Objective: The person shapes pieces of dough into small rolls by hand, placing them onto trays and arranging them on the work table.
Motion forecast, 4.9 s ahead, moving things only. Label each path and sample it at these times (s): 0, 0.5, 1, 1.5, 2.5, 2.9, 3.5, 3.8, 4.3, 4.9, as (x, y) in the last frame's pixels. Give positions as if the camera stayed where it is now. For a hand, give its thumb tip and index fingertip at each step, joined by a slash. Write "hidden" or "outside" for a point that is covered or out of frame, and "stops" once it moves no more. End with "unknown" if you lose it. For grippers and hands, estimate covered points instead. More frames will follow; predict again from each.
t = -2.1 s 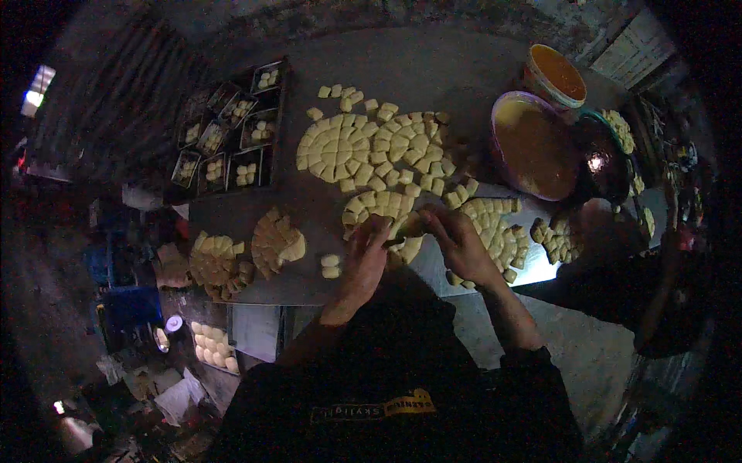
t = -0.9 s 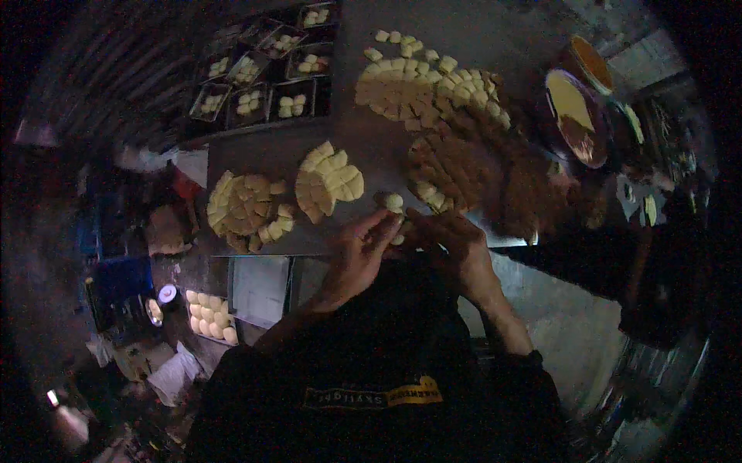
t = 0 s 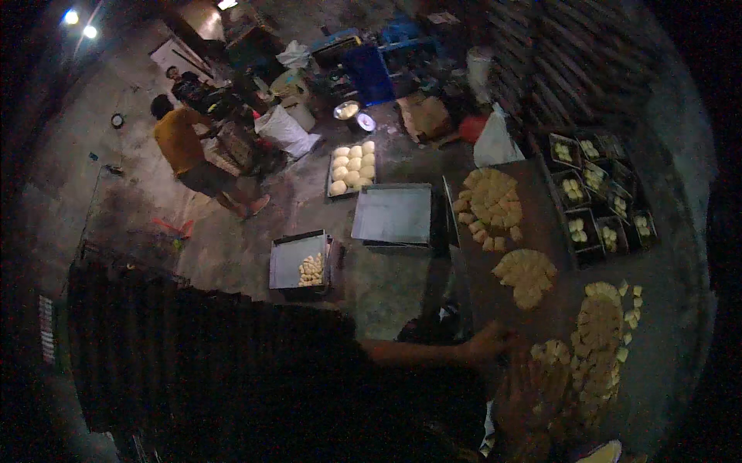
small pale dough piece: hidden hidden hidden hidden (513, 419) (536, 444) (539, 424) (540, 414) (541, 396) (515, 363)
left hand: (513, 354)/(523, 350) (509, 343)/(537, 332) (494, 337)/(524, 335) (482, 267)/(489, 255) (500, 447)/(510, 452) (537, 451)/(546, 447) (533, 436)/(533, 434) (545, 436)/(546, 434) (534, 395)/(545, 389) (515, 366)/(524, 364)
right hand: (517, 378)/(524, 370) (512, 362)/(523, 350) (501, 347)/(517, 338) (500, 233)/(509, 219) (503, 426)/(509, 423) outside (574, 461)/outside (576, 454)/(566, 447) (537, 411)/(558, 402) (508, 377)/(520, 374)

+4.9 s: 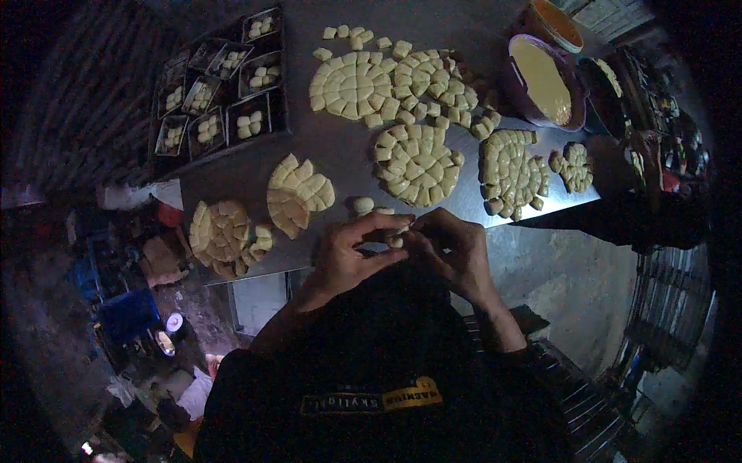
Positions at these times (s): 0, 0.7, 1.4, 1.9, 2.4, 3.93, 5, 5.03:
small pale dough roll: (363, 205) (363, 205) (363, 205) (331, 169) (302, 136) hidden hidden hidden
small pale dough roll: (364, 218) (364, 218) (364, 218) (340, 182) (317, 147) hidden hidden hidden
small pale dough roll: (384, 213) (384, 213) (384, 213) (355, 181) (326, 151) hidden hidden hidden
small pale dough piece: (397, 237) (361, 263) (385, 198) hidden hidden hidden hidden hidden
left hand: (400, 240)/(399, 224) (365, 270)/(367, 245) (373, 217)/(363, 182) (359, 223)/(345, 183) (304, 229)/(288, 209) (386, 178)/(385, 166) (546, 192)/(516, 136) (540, 190)/(509, 137)
right hand: (415, 244)/(413, 228) (372, 273)/(364, 256) (393, 204)/(380, 194) (391, 218)/(374, 202) (320, 150)/(305, 125) (402, 182)/(405, 158) (601, 101)/(595, 106) (600, 98)/(596, 105)

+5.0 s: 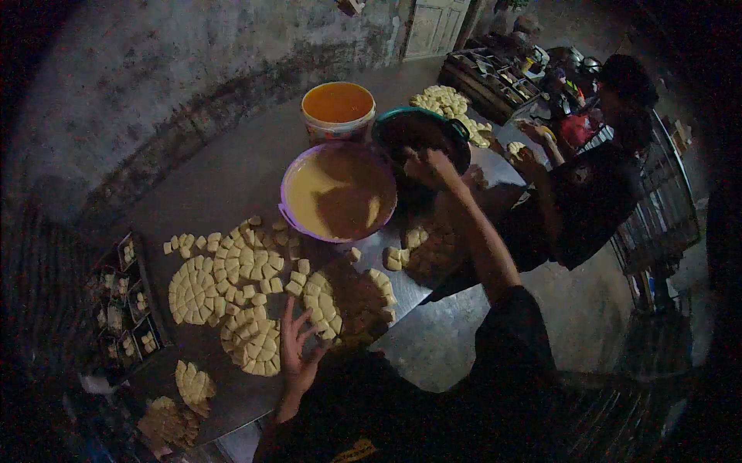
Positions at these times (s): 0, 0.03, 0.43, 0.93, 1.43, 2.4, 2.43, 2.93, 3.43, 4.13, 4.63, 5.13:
small pale dough roll: hidden hidden hidden hidden (262, 375) (242, 416) (243, 416) (256, 395) (264, 398) (253, 392) (245, 394) (245, 394)
small pale dough piece: hidden hidden hidden hidden hidden hidden hidden hidden hidden hidden (203, 411) (223, 427)
left hand: (327, 344)/(288, 302) (323, 343)/(286, 304) (281, 360)/(261, 340) (301, 354)/(287, 329) (243, 373)/(257, 358) (232, 417)/(232, 409) (237, 420)/(236, 412) (244, 396)/(253, 387) (268, 399)/(264, 384) (199, 415)/(194, 405) (198, 413)/(189, 402) (219, 414)/(210, 403)
right hand: (403, 157)/(407, 164) (406, 152)/(412, 159) (402, 157)/(410, 161) (414, 160)/(406, 150) (264, 352)/(262, 350) (255, 426)/(248, 417) (255, 423)/(249, 415) (267, 401)/(253, 393) (266, 400)/(254, 390) (252, 400)/(238, 394) (224, 415)/(209, 399) (231, 435)/(226, 425)

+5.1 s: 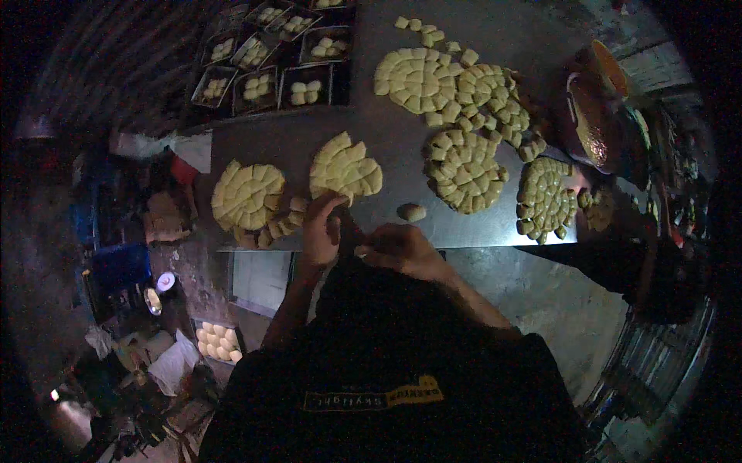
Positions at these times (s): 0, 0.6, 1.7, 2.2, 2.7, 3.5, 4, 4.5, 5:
small pale dough piece: (348, 237) hidden hidden (491, 204) (449, 211) (498, 232) (491, 254) (448, 230) (412, 210)
left hand: (341, 219)/(341, 199) (530, 257)/(537, 238) (517, 203)/(491, 158) (480, 187)/(485, 178) (444, 213)/(444, 196) (486, 236)/(483, 220) (496, 263)/(492, 249) (401, 247)/(403, 236) (325, 240)/(322, 218)
right hand: (372, 254)/(370, 237) (513, 242)/(514, 225) (584, 141)/(586, 139) (525, 185)/(510, 177) (465, 220)/(469, 193) (514, 249)/(515, 229) (504, 266)/(501, 255) (437, 270)/(422, 257) (411, 213)/(400, 197)

